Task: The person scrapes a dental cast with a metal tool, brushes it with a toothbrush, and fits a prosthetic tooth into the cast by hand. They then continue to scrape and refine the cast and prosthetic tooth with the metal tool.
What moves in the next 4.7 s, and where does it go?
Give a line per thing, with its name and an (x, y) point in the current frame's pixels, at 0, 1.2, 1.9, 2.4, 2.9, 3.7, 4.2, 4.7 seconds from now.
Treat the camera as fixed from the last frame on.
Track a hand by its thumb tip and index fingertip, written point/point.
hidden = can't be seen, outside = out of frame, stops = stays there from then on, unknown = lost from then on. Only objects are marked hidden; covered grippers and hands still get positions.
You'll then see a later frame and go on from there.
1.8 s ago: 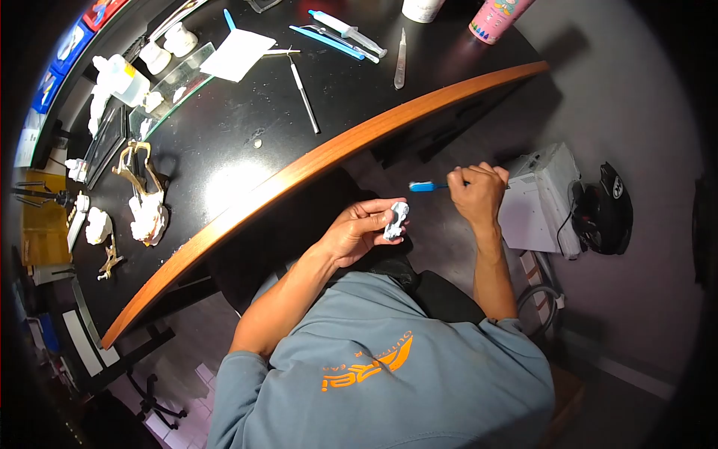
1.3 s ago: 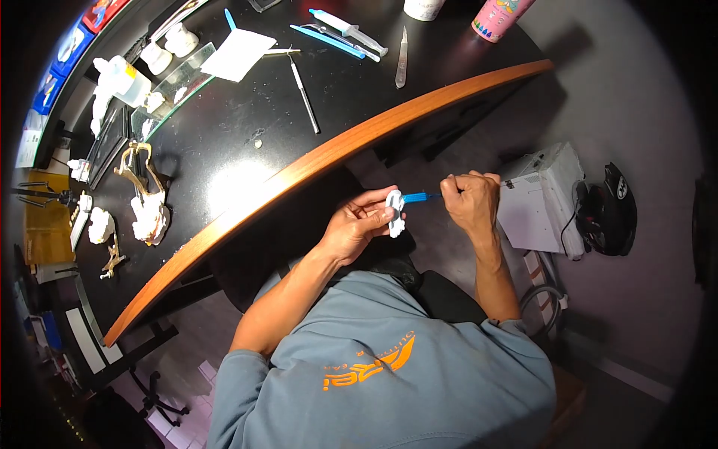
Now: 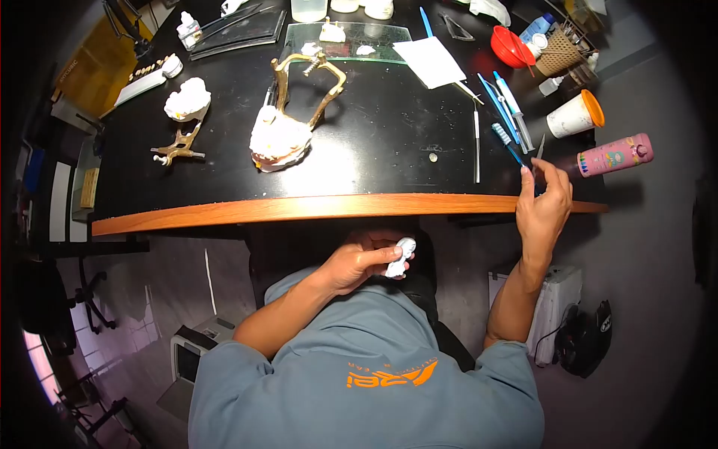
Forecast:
small pale blue-white dental cast: (401, 258) (399, 168) (397, 176) (399, 182) (398, 182) (398, 189) stops
small prosthetic tooth: (433, 157) (436, 154) (419, 167) (419, 171) (423, 174) (416, 176) stops
left hand: (400, 250)/(411, 244) (410, 189)/(416, 135) (406, 194)/(411, 141) (409, 200)/(415, 150) (406, 200)/(413, 151) (410, 209)/(417, 154) stops
right hand: (527, 169)/(534, 160) (442, 152)/(441, 146) (422, 172)/(426, 158) (421, 178)/(425, 168) (423, 179)/(429, 171) (416, 181)/(425, 160) (418, 180)/(423, 172) (419, 178)/(424, 172)

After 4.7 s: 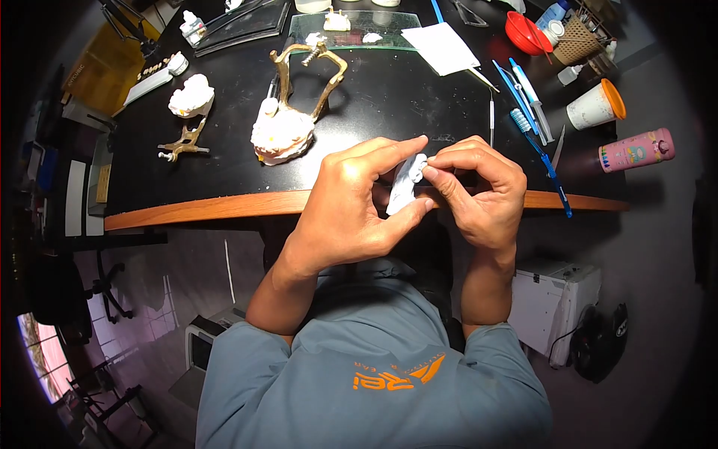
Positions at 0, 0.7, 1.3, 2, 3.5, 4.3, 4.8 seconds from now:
small pale blue-white dental cast: (406, 183) (408, 183) (412, 191) (402, 178) (407, 196) (407, 194) (419, 206)
small prosthetic tooth: (423, 165) (423, 163) hidden hidden (429, 189) hidden hidden
left hand: (420, 204)/(427, 142) (425, 202)/(428, 137) (425, 200)/(432, 138) (408, 185)/(417, 122) (412, 203)/(422, 132) (412, 199)/(422, 146) (412, 200)/(414, 168)
right hand: (427, 169)/(433, 163) (427, 166)/(432, 163) (429, 171)/(434, 166) (419, 180)/(437, 167) (431, 192)/(437, 145) (435, 197)/(438, 172) (426, 221)/(436, 188)

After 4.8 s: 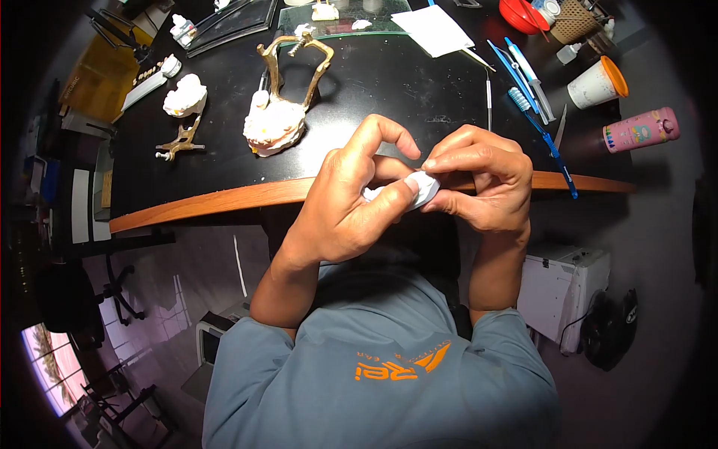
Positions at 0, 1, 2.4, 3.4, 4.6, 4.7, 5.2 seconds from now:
small pale blue-white dental cast: (413, 189) (414, 149) (412, 167) (409, 162) stops
left hand: (405, 182)/(406, 150) (418, 163)/(412, 110) (409, 182)/(408, 152) (416, 181)/(398, 136) (413, 176)/(405, 121) (414, 178)/(407, 122) (416, 182)/(413, 132)
right hand: (421, 204)/(429, 169) (422, 186)/(443, 154) (438, 176)/(450, 137) (441, 175)/(443, 151) (429, 187)/(440, 155) (431, 186)/(441, 158) (435, 178)/(440, 164)

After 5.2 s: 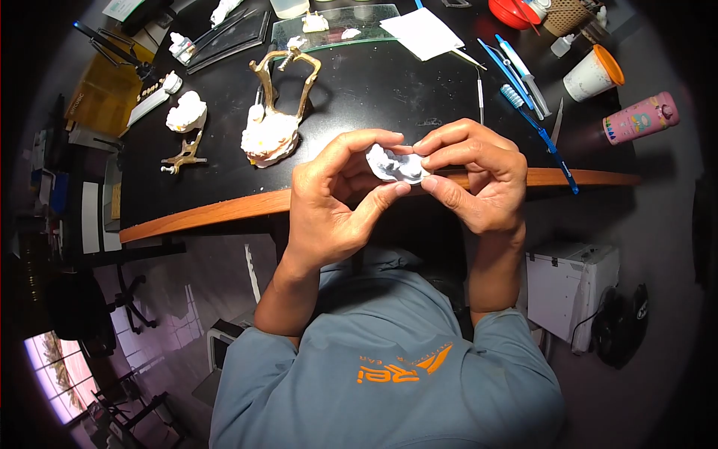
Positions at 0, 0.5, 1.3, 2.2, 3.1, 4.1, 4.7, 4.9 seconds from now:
small pale blue-white dental cast: (396, 166) (394, 160) (395, 160) (392, 149) (384, 152) (386, 157) (379, 187) (349, 204)
small prosthetic tooth: hidden (419, 167) (415, 168) (413, 165) (428, 139) stops
flat-handled metal scalpel: (556, 123) (556, 123) (556, 123) (556, 123) (556, 123) (573, 131) (622, 161) (552, 191)
left hand: (404, 185)/(398, 137) (400, 178)/(387, 109) (397, 177)/(393, 108) (392, 168)/(382, 102) (387, 165)/(368, 126) (392, 175)/(366, 143) (394, 208)/(356, 196) (367, 219)/(329, 217)
right hand: (424, 180)/(427, 167) (427, 177)/(426, 166) (422, 180)/(422, 166) (422, 174)/(423, 161) (438, 141)/(440, 134) (573, 135)/(576, 130) (610, 138)/(604, 126) (584, 172)/(538, 139)

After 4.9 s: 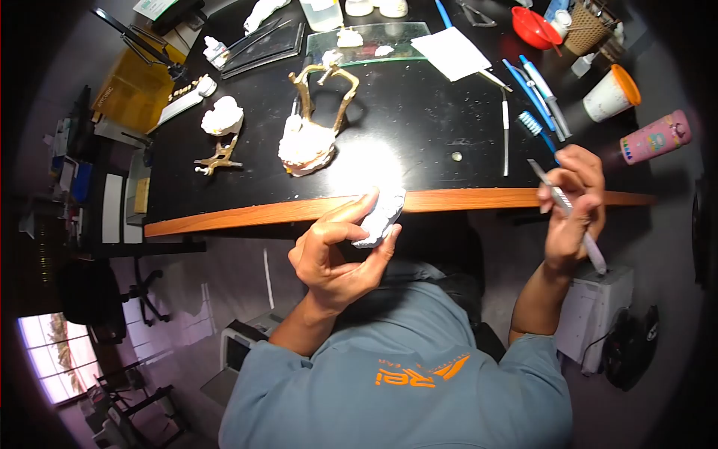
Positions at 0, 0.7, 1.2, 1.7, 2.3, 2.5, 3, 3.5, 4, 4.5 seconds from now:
small pale blue-white dental cast: (381, 217) (376, 197) (376, 200) (375, 201) (375, 201) (374, 203) (371, 203) (368, 201) (371, 205) (375, 206)
flat-handled metal scalpel: (568, 211) (448, 204) (434, 224) (431, 228) (434, 231) (437, 232) (440, 234) (445, 233) (446, 231) (440, 230)
left hand: (397, 231)/(362, 228) (391, 206)/(353, 215) (389, 210)/(354, 217) (389, 211)/(353, 218) (387, 214)/(351, 217) (383, 215)/(350, 218) (379, 215)/(350, 212) (375, 213)/(348, 202) (378, 217)/(350, 211) (387, 218)/(353, 220)
right hand: (598, 194)/(558, 162) (412, 194)/(425, 184) (402, 208)/(412, 208) (400, 209)/(411, 212) (402, 207)/(418, 216) (404, 211)/(422, 219) (405, 213)/(427, 219) (408, 216)/(432, 221) (410, 215)/(422, 215) (405, 214)/(415, 211)

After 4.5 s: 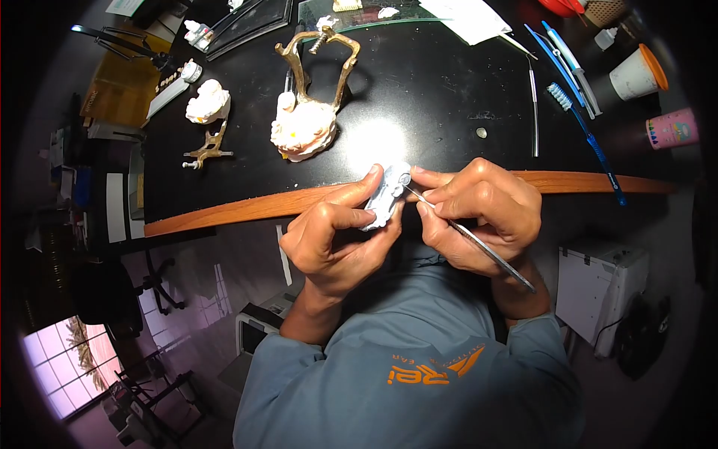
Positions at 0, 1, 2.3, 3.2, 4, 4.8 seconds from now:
small pale blue-white dental cast: (388, 194) (382, 199) (376, 195) (375, 179) (373, 154) (369, 149)
flat-handled metal scalpel: (469, 235) (468, 241) (475, 236) (490, 233) (616, 185) (551, 127)
left hand: (402, 207)/(363, 213) (397, 209)/(361, 210) (385, 209)/(354, 194) (388, 198)/(348, 164) (378, 171)/(353, 121) (375, 168)/(357, 132)
right hand: (424, 205)/(437, 204) (424, 206)/(450, 214) (429, 206)/(450, 213) (447, 204)/(464, 212) (588, 124)/(596, 131) (560, 119)/(542, 102)

